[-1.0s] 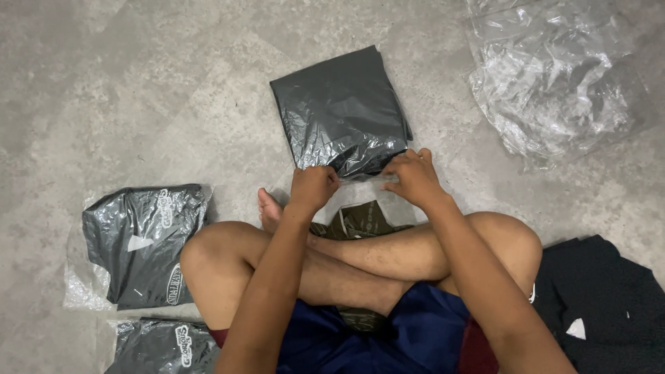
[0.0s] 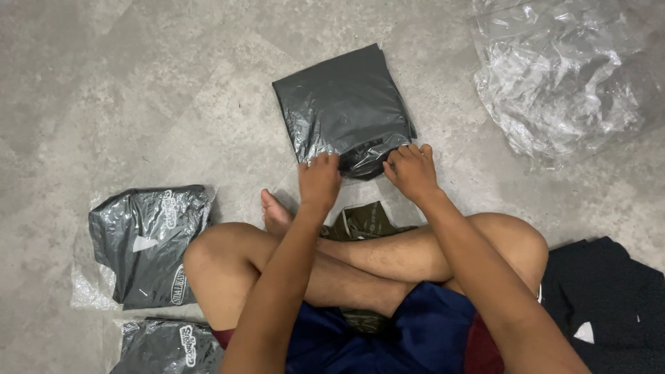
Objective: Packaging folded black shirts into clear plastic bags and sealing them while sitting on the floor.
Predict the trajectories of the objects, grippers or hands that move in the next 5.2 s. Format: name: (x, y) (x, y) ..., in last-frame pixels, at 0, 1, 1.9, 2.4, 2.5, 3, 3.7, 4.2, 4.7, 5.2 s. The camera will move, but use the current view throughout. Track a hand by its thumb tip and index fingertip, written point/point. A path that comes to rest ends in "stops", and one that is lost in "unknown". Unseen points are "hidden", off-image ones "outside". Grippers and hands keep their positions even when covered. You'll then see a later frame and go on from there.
left hand: (340, 175)/(336, 169) (332, 171)/(335, 171) (347, 187)/(350, 167) (338, 178)/(344, 162) (336, 175)/(338, 165) (338, 174)/(333, 175) (363, 182)/(366, 177) (352, 179)/(362, 161) (362, 176)/(359, 160) (363, 162)/(358, 159)
right hand: (385, 164)/(393, 164) (362, 195)/(356, 182) (381, 185)/(366, 167) (393, 176)/(381, 152) (397, 169)/(388, 148) (398, 155)/(400, 155) (395, 157)/(400, 157) (399, 156)/(405, 139) (402, 153)/(402, 152) (406, 153)/(407, 148)

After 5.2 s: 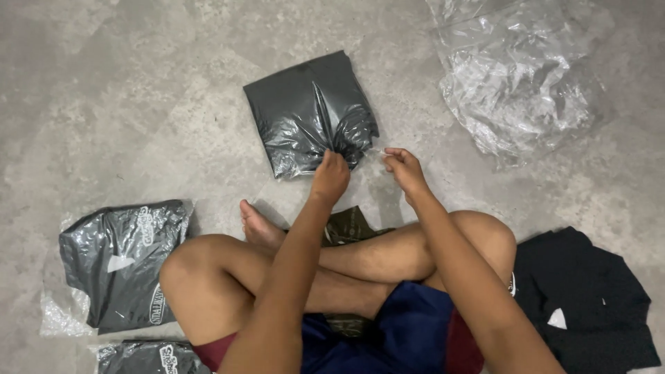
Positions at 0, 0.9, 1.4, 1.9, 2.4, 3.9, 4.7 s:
folded black shirt in clear plastic bag: (311, 114) (351, 172) (370, 138) (347, 140) (347, 149) (162, 289) (169, 301)
left hand: (344, 170)/(339, 166) (302, 152)/(291, 155) (287, 154)/(270, 153) (315, 174)/(293, 162) (316, 170)/(308, 171) (176, 327)/(182, 336) (191, 335)/(186, 360)
right hand: (385, 158)/(386, 154) (389, 155)/(408, 146) (409, 147)/(413, 153) (378, 177)/(376, 170) (382, 167)/(396, 159) (190, 258)/(194, 227) (202, 274)/(204, 240)

